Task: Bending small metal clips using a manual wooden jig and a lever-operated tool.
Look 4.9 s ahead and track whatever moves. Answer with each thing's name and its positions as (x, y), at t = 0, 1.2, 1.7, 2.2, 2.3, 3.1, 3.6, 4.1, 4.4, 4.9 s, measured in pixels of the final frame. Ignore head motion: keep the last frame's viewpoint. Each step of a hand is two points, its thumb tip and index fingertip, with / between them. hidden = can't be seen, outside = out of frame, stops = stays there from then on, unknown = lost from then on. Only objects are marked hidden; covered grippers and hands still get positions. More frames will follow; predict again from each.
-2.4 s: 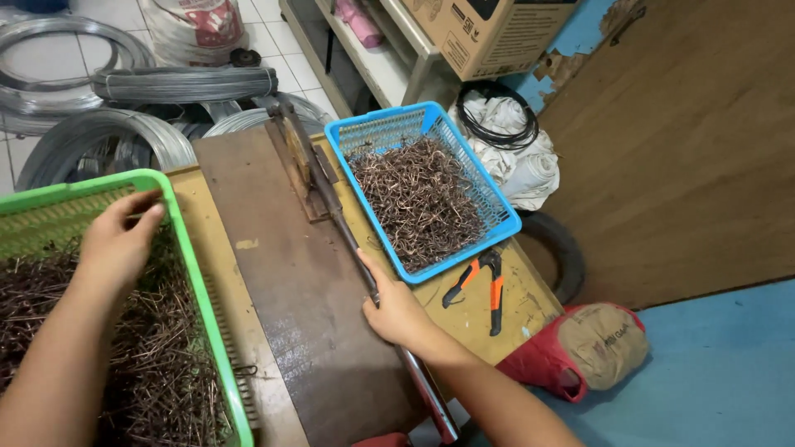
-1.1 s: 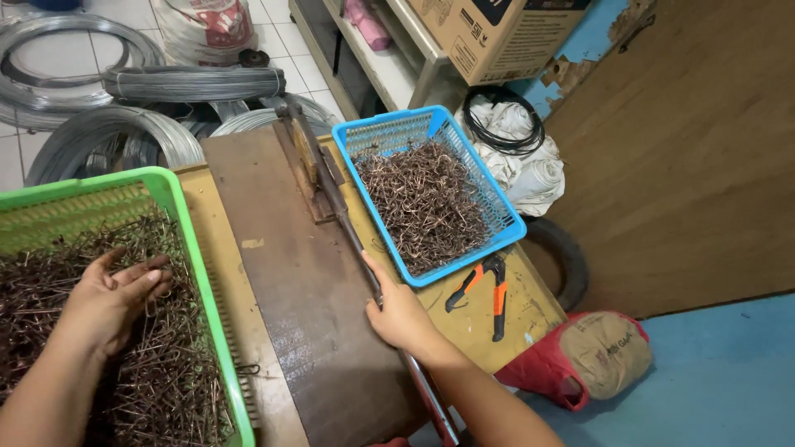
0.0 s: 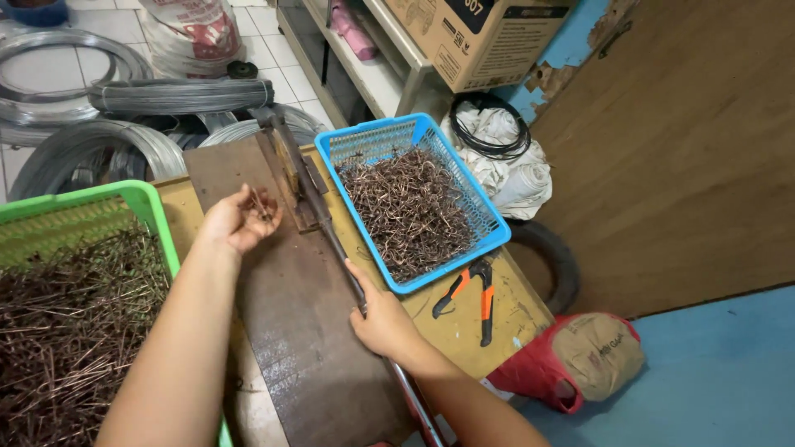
small bunch of copper wire clips: (260, 205) (286, 194) (288, 182) (297, 188) stops
left hand: (249, 186)/(262, 188) (277, 192)/(279, 195) (278, 184)/(280, 180) (274, 183)/(267, 169) (286, 191)/(280, 187) (284, 192)/(282, 189) (281, 196)/(281, 184) (399, 269)/(410, 212) (401, 273)/(411, 221) (396, 264)/(410, 226)
right hand: (356, 316)/(346, 262) (360, 304)/(353, 245) (353, 310)/(347, 251) (344, 313)/(347, 256) (343, 313)/(347, 256) (346, 313)/(347, 256) (346, 312)/(347, 256) (348, 312)/(362, 283) stops

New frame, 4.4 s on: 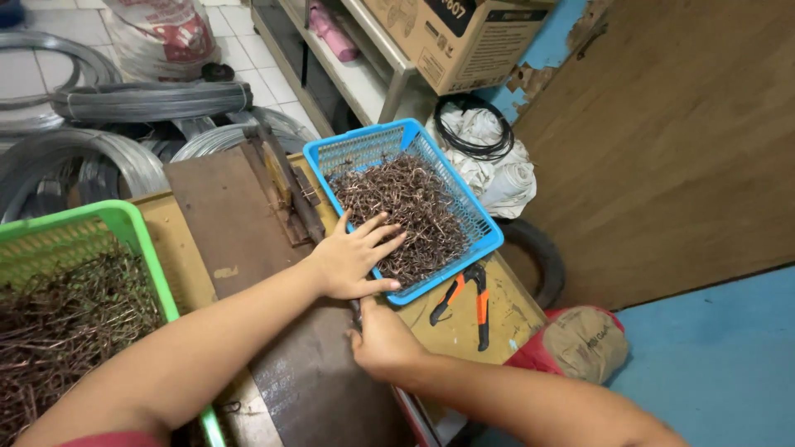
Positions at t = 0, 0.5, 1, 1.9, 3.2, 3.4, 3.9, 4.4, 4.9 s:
left hand: (400, 287)/(407, 232) (393, 277)/(405, 237) (390, 277)/(406, 235) (383, 263)/(389, 231) (268, 204)/(266, 204) (267, 210)/(266, 206) (234, 229)/(236, 229) (270, 157)/(266, 146) (145, 241)/(121, 215)
right hand: (350, 331)/(359, 302) (353, 328)/(354, 302) (357, 324)/(354, 301) (350, 324)/(352, 297) (346, 332)/(343, 277) (355, 330)/(348, 266) (358, 336)/(355, 270) (356, 337)/(355, 284) (350, 332)/(349, 282)

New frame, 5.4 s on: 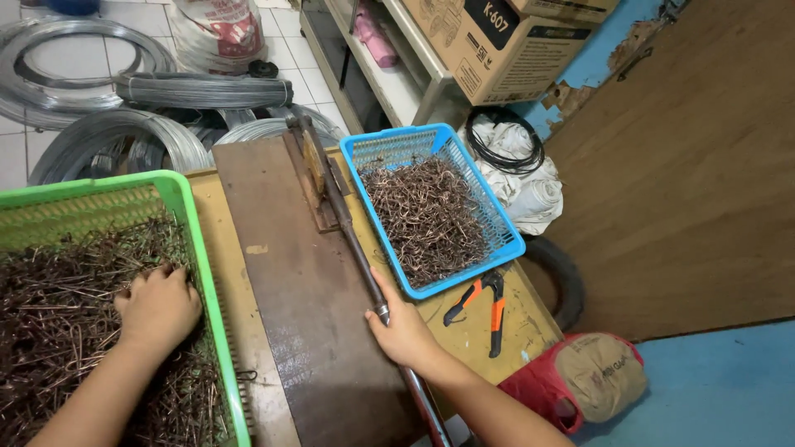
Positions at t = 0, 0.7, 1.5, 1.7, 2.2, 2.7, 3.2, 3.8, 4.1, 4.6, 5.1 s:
small bunch of copper wire clips: hidden (164, 251) (270, 214) (287, 205) (300, 190) (306, 189) (308, 193) (319, 192) stops
left hand: (190, 290)/(184, 279) (154, 255)/(165, 241) (275, 211)/(274, 203) (286, 199)/(286, 194) (283, 197)/(286, 195) (301, 183)/(297, 183) (297, 192)/(296, 188) (309, 188)/(305, 185) (305, 187)/(302, 186) (309, 186)/(305, 184) (408, 238)/(413, 187)
right hand: (368, 312)/(371, 267) (370, 312)/(372, 267) (370, 320)/(371, 264) (374, 313)/(374, 255) (374, 302)/(375, 249) (374, 302)/(375, 249) (369, 304)/(371, 251) (364, 309)/(368, 254) (363, 304)/(369, 255) (358, 309)/(368, 256) (369, 309)/(378, 265)

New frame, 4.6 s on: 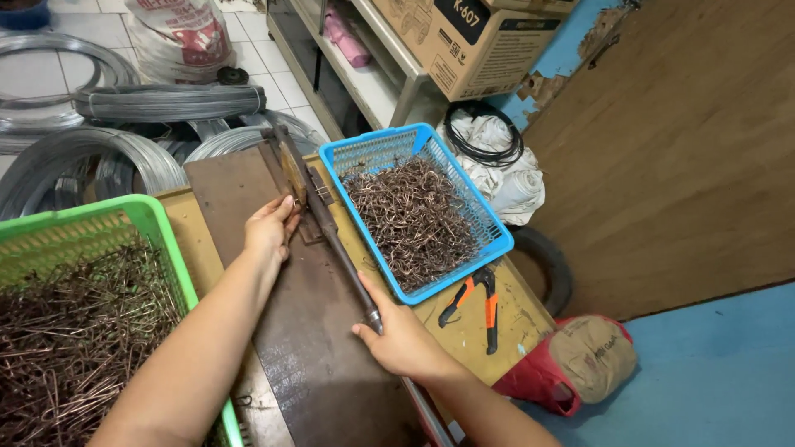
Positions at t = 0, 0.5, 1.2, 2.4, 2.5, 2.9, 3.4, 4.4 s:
left hand: (291, 197)/(286, 196) (399, 249)/(400, 194) (290, 197)/(286, 196) (383, 274)/(400, 221) (387, 273)/(403, 225) (392, 276)/(408, 235) stops
right hand: (353, 327)/(359, 270) (365, 324)/(370, 277) (358, 322)/(367, 295) (360, 324)/(367, 277) (360, 323)/(367, 270) (366, 326)/(373, 278) (369, 323)/(367, 291) (371, 321)/(368, 281)

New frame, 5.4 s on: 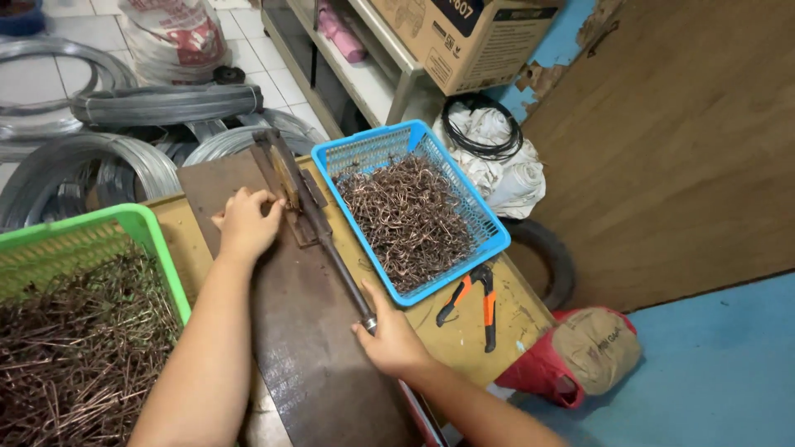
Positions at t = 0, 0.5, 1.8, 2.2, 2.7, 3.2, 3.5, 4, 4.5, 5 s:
small bunch of copper wire clips: hidden hidden hidden hidden hidden hidden hidden (107, 331) (137, 336) (206, 258)
left hand: (281, 201)/(280, 208) (281, 200)/(287, 206) (261, 221)/(260, 233) (262, 203)/(270, 208) (170, 316)/(120, 298) (178, 364)/(163, 341) (162, 347)/(160, 332) (84, 313)/(90, 298) (131, 325)/(134, 310) (213, 271)/(210, 251)

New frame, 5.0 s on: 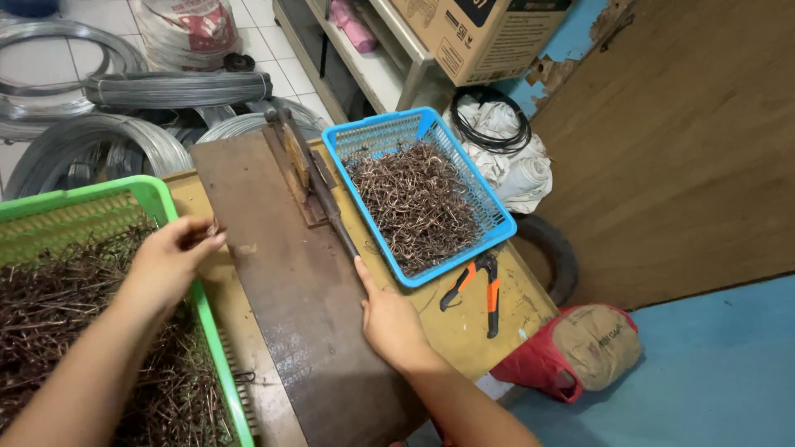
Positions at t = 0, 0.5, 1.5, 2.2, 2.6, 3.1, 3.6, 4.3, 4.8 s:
small bunch of copper wire clips: (215, 228) (276, 188) (279, 182) (282, 184) (285, 183) (304, 178) (304, 178) (310, 177) hidden
left hand: (221, 242)/(219, 223) (269, 180)/(254, 184) (262, 164)/(268, 177) (276, 180)/(276, 190) (276, 179)/(280, 186) (288, 176)/(292, 185) (287, 176)/(286, 187) (422, 251)/(422, 203) (422, 253)/(424, 207)
right hand: (366, 302)/(359, 256) (370, 306)/(357, 254) (367, 308)/(359, 254) (363, 299)/(357, 241) (365, 295)/(359, 237) (349, 301)/(352, 251) (354, 304)/(354, 251) (362, 304)/(367, 284) (366, 296)/(363, 275)

